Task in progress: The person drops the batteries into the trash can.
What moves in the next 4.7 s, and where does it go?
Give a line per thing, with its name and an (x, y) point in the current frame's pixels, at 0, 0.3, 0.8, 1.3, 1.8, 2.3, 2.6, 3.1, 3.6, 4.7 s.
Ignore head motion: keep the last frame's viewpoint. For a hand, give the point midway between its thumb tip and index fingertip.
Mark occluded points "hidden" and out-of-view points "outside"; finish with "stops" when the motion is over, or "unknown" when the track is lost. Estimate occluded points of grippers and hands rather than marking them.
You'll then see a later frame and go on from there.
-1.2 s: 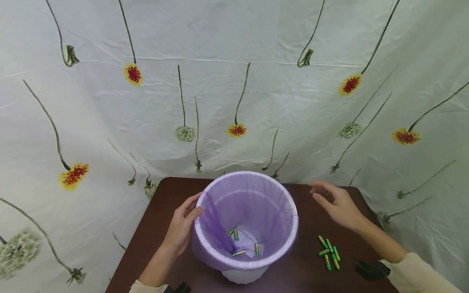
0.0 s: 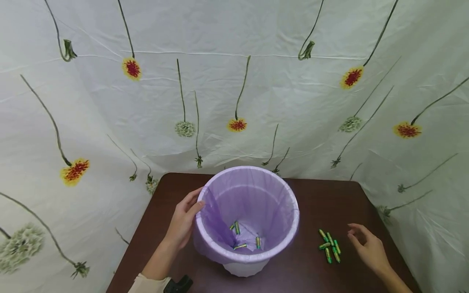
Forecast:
green and gold battery: (337, 247) (337, 247) (337, 247) (337, 246) (338, 246) (341, 239) (339, 233) (340, 227) (339, 220) (337, 209)
right hand: (337, 229) (332, 244) (331, 248) (329, 247) (330, 247) (332, 240) (330, 233) (332, 227) (329, 220) (328, 209)

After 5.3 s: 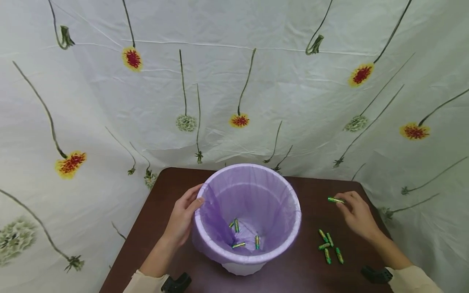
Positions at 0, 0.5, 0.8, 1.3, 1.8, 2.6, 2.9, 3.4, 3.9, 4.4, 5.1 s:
green and gold battery: (336, 200) (326, 196) (320, 192) (309, 186) (298, 182) (270, 175) (265, 173) (259, 201) (253, 232) stops
right hand: (326, 200) (315, 196) (310, 192) (299, 187) (287, 183) (259, 175) (254, 174) (247, 168) (250, 170) (265, 171) (289, 176)

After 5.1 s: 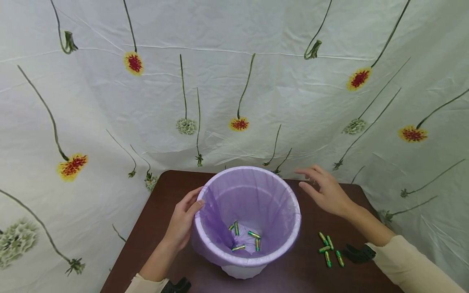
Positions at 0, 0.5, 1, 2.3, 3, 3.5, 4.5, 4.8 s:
green and gold battery: (339, 258) (339, 258) (339, 258) (340, 258) (346, 257) (345, 244) (334, 210) (330, 197)
right hand: (288, 178) (302, 190) (319, 204) (331, 254) (337, 255) (333, 241) (323, 209) (319, 196)

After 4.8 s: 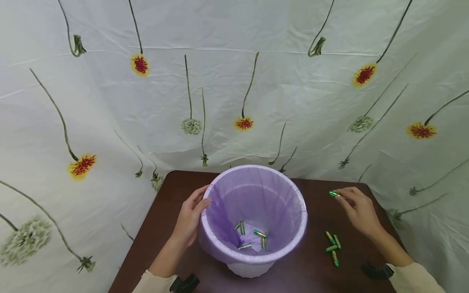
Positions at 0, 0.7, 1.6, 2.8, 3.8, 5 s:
green and gold battery: (337, 195) (308, 173) (279, 172) (254, 227) stops
right hand: (325, 195) (298, 174) (268, 174) (269, 170) (307, 186) (332, 235)

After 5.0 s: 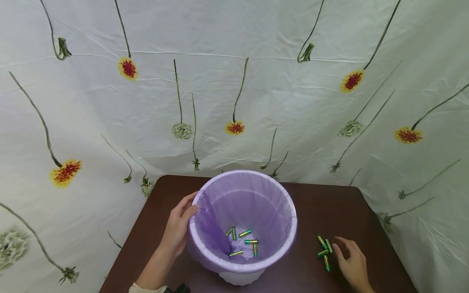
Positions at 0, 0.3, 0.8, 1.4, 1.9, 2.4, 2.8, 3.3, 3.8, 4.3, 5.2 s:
green and gold battery: (326, 263) (326, 263) (330, 261) (333, 260) (335, 256) (337, 239) (332, 223) (317, 207) (303, 199) (284, 192) (260, 187)
right hand: (324, 240) (321, 253) (319, 257) (321, 257) (321, 254) (323, 236) (317, 221) (304, 207) (289, 198) (271, 193) (246, 189)

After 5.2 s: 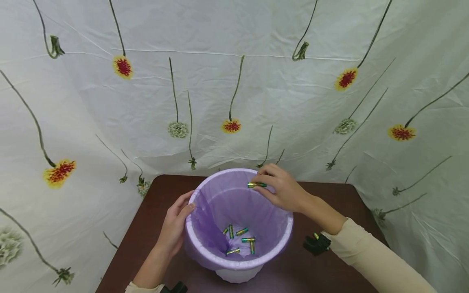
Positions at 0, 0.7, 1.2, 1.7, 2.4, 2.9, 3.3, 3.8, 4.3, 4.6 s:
green and gold battery: (256, 185) (228, 234) stops
right hand: (243, 187) (258, 187) (277, 188) (295, 195) (309, 207) (314, 221) (315, 229) (318, 237) stops

